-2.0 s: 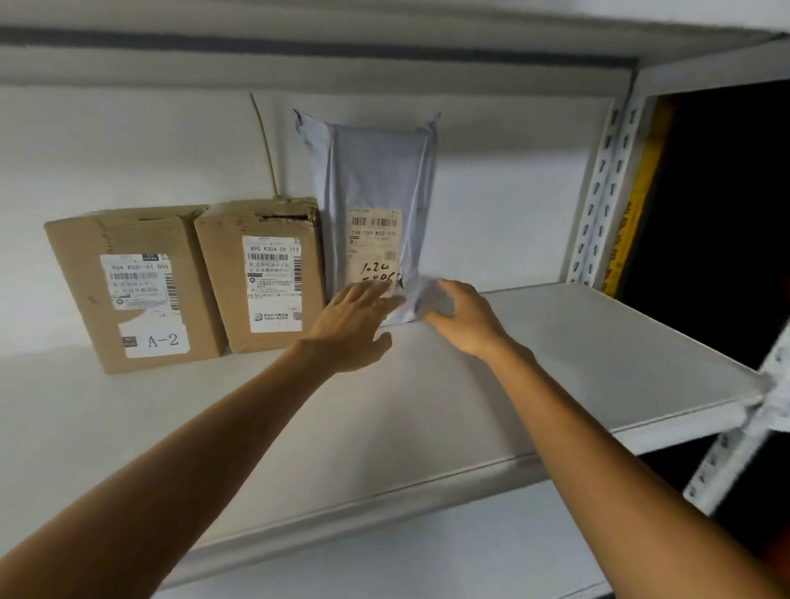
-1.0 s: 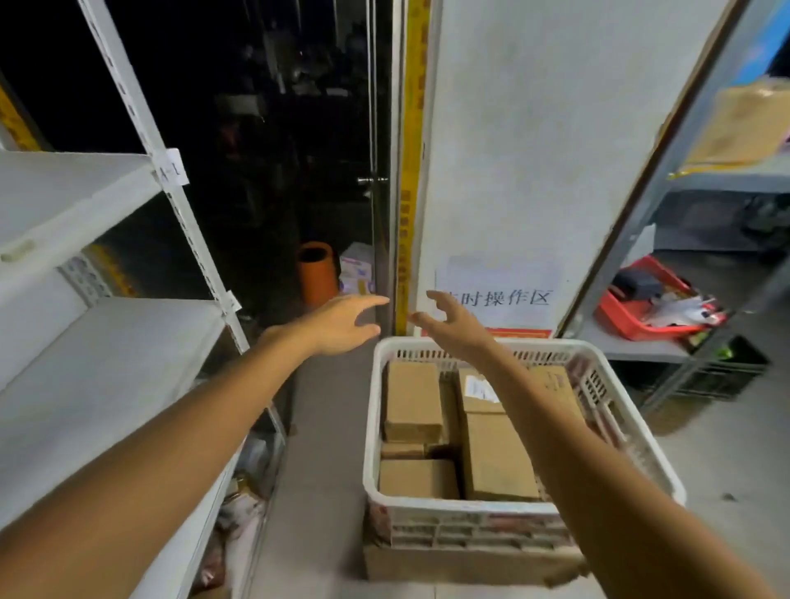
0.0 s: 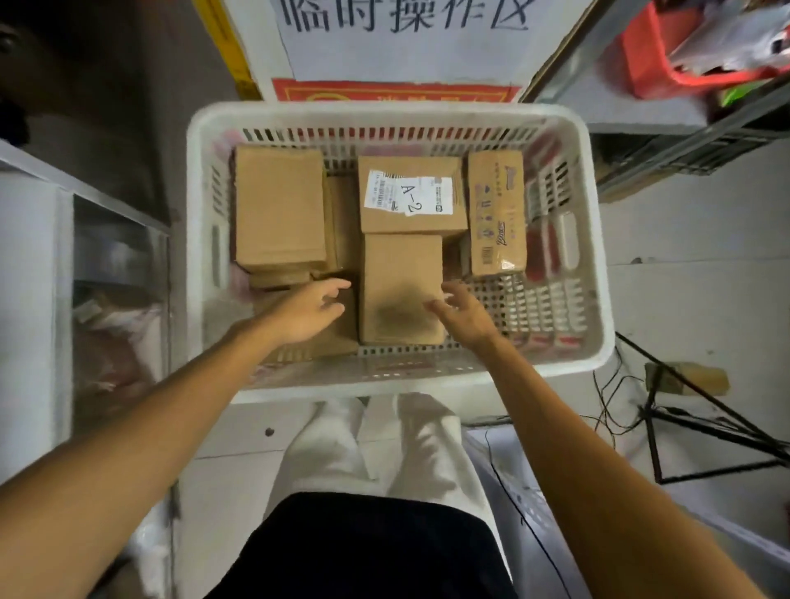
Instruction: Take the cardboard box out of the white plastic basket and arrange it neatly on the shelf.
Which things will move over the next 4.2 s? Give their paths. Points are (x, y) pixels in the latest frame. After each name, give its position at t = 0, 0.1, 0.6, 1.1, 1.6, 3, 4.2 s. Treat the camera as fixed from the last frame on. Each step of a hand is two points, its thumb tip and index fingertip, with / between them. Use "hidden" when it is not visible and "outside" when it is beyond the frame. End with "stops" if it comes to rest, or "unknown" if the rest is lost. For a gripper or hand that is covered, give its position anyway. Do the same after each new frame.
brown box with white shipping label and clear tape: (402, 288) (402, 288) (402, 288) (413, 283) (226, 207) hidden hidden
left hand: (340, 305)/(348, 284) (347, 304)/(353, 285) (387, 305)/(363, 285) (388, 300)/(360, 273) (88, 259)/(90, 214) unknown
right hand: (426, 301)/(439, 287) (432, 300)/(444, 284) (419, 288)/(424, 290) (434, 282)/(433, 285) (283, 196)/(280, 191) unknown

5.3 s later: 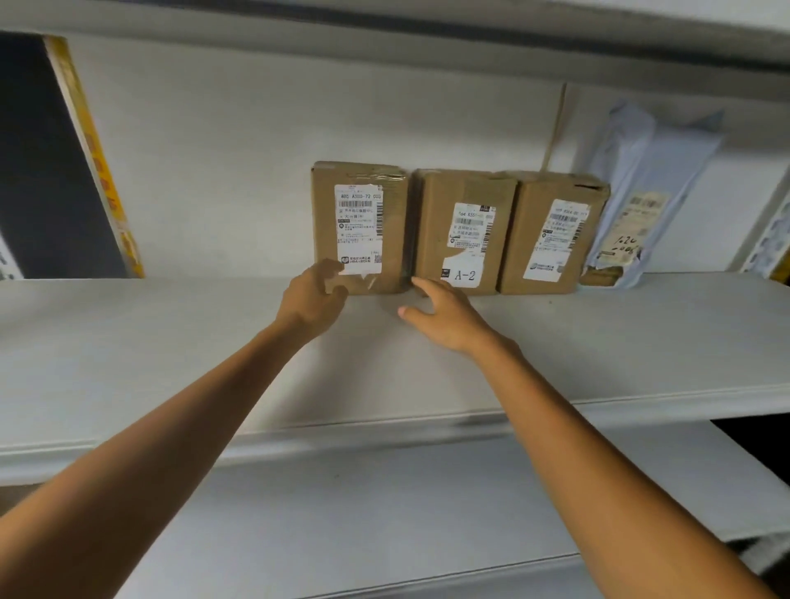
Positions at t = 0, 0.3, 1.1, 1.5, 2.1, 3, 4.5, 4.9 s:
left hand: (339, 287)/(341, 265) (505, 343)/(513, 312) outside outside unknown
right hand: (400, 306)/(413, 274) (577, 341)/(591, 311) outside outside unknown

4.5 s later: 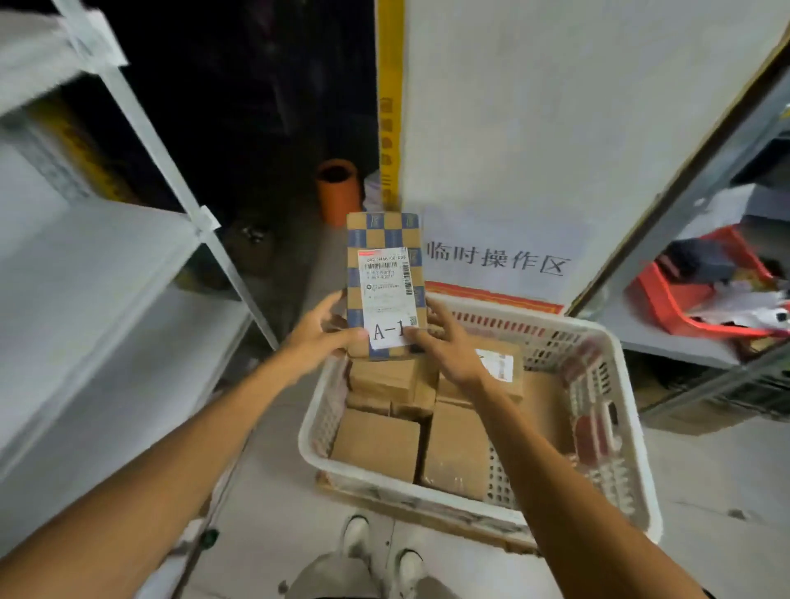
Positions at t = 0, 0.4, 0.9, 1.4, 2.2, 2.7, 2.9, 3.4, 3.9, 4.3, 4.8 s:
blue checkered cardboard box marked A-1: (386, 285) (111, 333) hidden hidden hidden hidden hidden hidden hidden hidden hidden
left hand: (367, 334)/(352, 290) (126, 418)/(76, 365) unknown
right hand: (407, 333)/(415, 299) (184, 377)/(178, 329) unknown

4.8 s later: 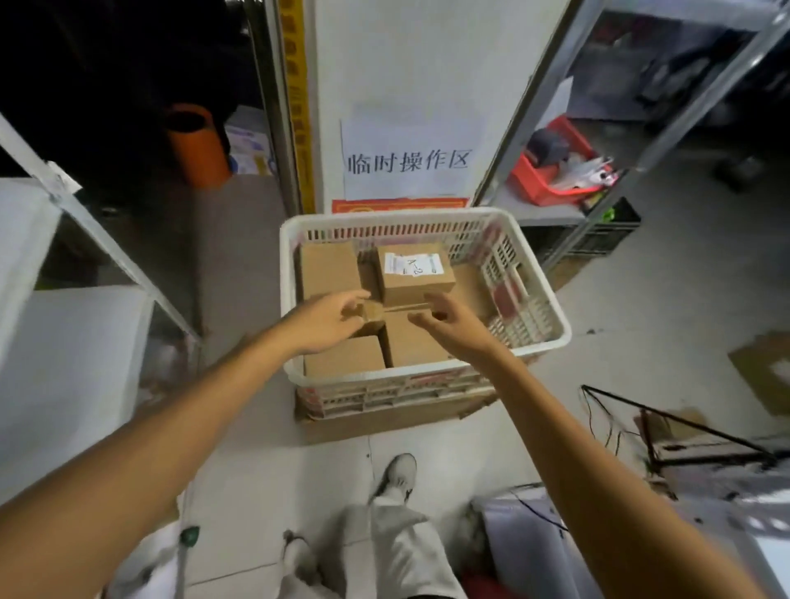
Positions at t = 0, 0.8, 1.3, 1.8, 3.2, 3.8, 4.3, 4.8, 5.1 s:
brown cardboard box marked A-2: (415, 270) (415, 270) (417, 260) (419, 268) (276, 92) outside hidden hidden hidden
left hand: (363, 318)/(370, 291) (414, 278)/(416, 272) (391, 274)/(382, 255) (407, 286)/(379, 263) (219, 161)/(165, 112) outside unknown
right hand: (407, 314)/(418, 294) (470, 277)/(474, 278) (445, 262)/(448, 262) (444, 269)/(444, 275) (339, 86)/(335, 83) (75, 180)/(52, 106) unknown

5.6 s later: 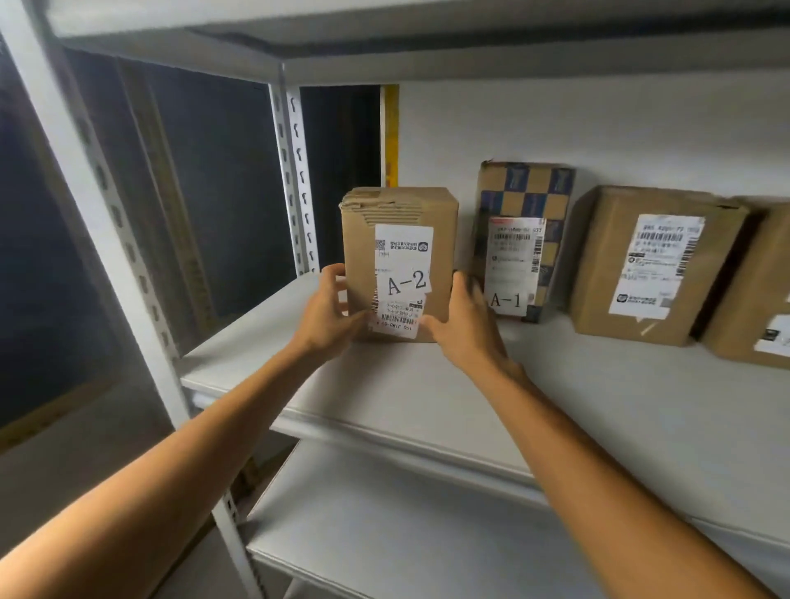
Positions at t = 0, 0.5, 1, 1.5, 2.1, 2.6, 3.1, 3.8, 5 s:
brown cardboard box marked A-2: (399, 264) (396, 236) (391, 241) (392, 247) hidden hidden hidden hidden hidden
left hand: (368, 315)/(354, 276) (381, 276)/(369, 249) (373, 282)/(365, 254) (498, 374)/(518, 335) outside unknown
right hand: (420, 315)/(449, 284) (418, 284)/(445, 271) (425, 292)/(445, 286) (563, 374)/(599, 344) unknown

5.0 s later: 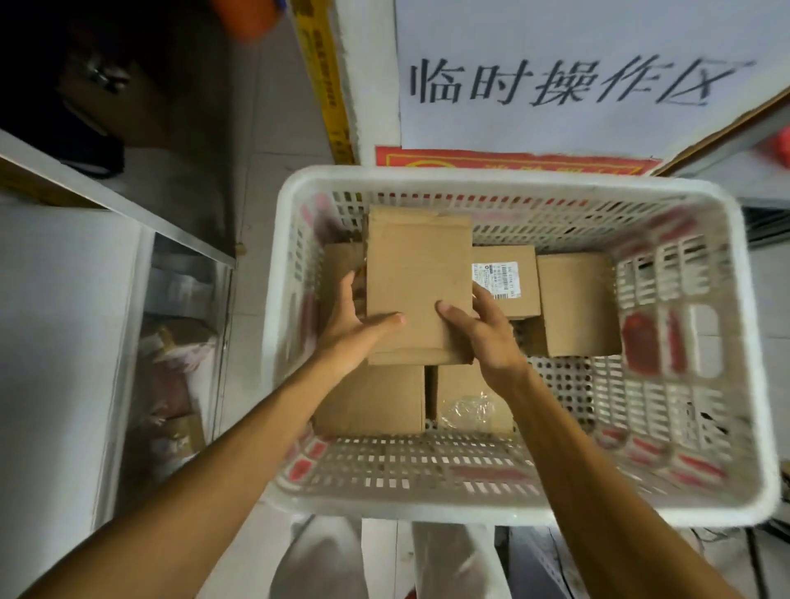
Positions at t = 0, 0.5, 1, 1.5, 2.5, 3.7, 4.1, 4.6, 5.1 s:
worn brown cardboard box marked A-1: (420, 287) (496, 243) hidden hidden hidden hidden hidden hidden hidden
left hand: (403, 315)/(355, 269) (433, 299)/(427, 215) unknown
right hand: (439, 306)/(449, 282) (571, 319)/(566, 271) unknown

